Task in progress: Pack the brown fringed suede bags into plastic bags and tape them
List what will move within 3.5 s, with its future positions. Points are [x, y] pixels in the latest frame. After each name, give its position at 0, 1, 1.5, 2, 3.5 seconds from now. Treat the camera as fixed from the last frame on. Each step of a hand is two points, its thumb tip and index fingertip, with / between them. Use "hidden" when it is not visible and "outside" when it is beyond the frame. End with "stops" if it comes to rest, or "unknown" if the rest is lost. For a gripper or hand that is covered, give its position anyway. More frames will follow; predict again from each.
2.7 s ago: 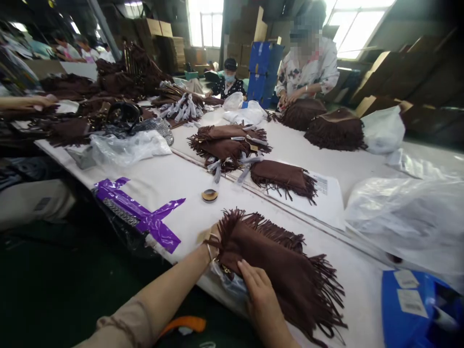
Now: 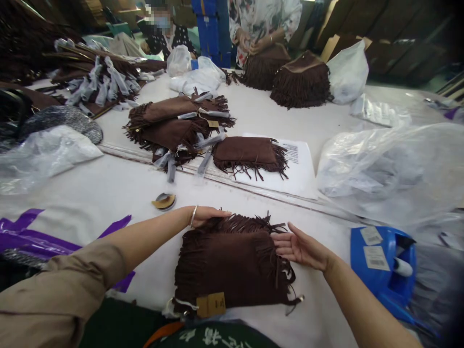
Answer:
brown fringed suede bag: [233, 264] [236, 274] [233, 293] [236, 290] [240, 302]
left hand: [231, 216]/[234, 230] [237, 276]/[251, 251] [202, 245]/[215, 236] [191, 225]/[192, 237] [162, 243]/[169, 241]
right hand: [287, 225]/[273, 238] [256, 253]/[245, 235] [297, 263]/[275, 248] [260, 263]/[257, 264] [196, 289]/[193, 260]

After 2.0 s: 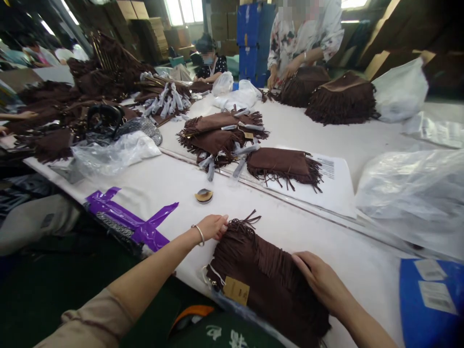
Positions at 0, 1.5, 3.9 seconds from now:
brown fringed suede bag: [267, 280] [270, 309] [302, 249]
clear plastic packing bag: [328, 187] [328, 187] [319, 177]
left hand: [230, 215]/[227, 227] [212, 221]/[215, 223] [308, 183]/[300, 185]
right hand: [293, 260]/[288, 263] [233, 268]/[229, 244] [239, 246]/[234, 238]

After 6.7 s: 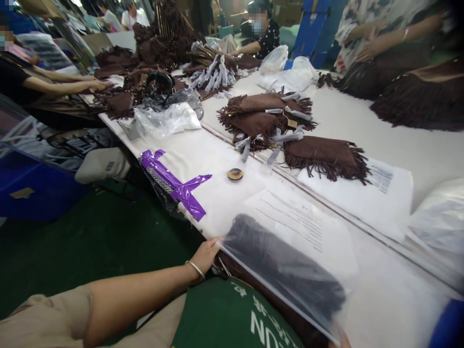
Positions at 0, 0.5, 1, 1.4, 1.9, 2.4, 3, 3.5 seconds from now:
brown fringed suede bag: [281, 271] [281, 271] [338, 280] [347, 300] [345, 300] [362, 310] [350, 298] [357, 289]
clear plastic packing bag: [290, 253] [276, 275] [330, 257] [328, 261] [331, 261] [334, 263] [329, 260] hidden
left hand: [227, 240]/[233, 243] [215, 268]/[219, 271] [265, 233]/[268, 238] [268, 233]/[267, 240] [275, 229]/[267, 243] [274, 228]/[268, 242] [264, 231]/[269, 240] unknown

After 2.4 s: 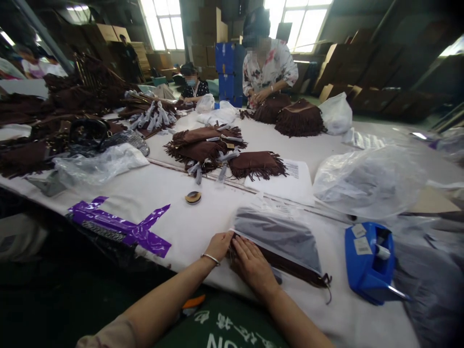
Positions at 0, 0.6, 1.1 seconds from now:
right hand: [239, 260]/[233, 243] [248, 252]/[237, 234] [242, 236]/[235, 222]

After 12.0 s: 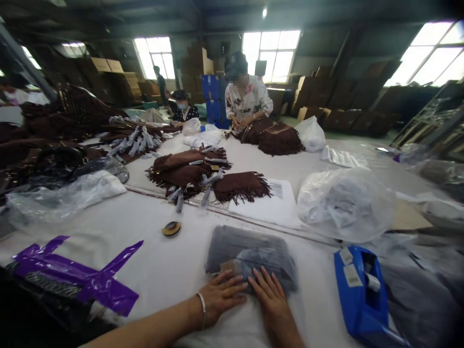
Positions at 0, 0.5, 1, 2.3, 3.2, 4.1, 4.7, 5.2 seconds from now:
brown fringed suede bag: [250, 259] [250, 253] [250, 253] [246, 277] [241, 277] [241, 273] [250, 283] [251, 282]
clear plastic packing bag: [250, 276] [247, 252] [250, 275] [245, 289] [243, 285] [244, 282] [249, 291] [248, 288]
piece of clear tape: hidden hidden hidden hidden hidden [405, 317] [337, 323] [263, 275]

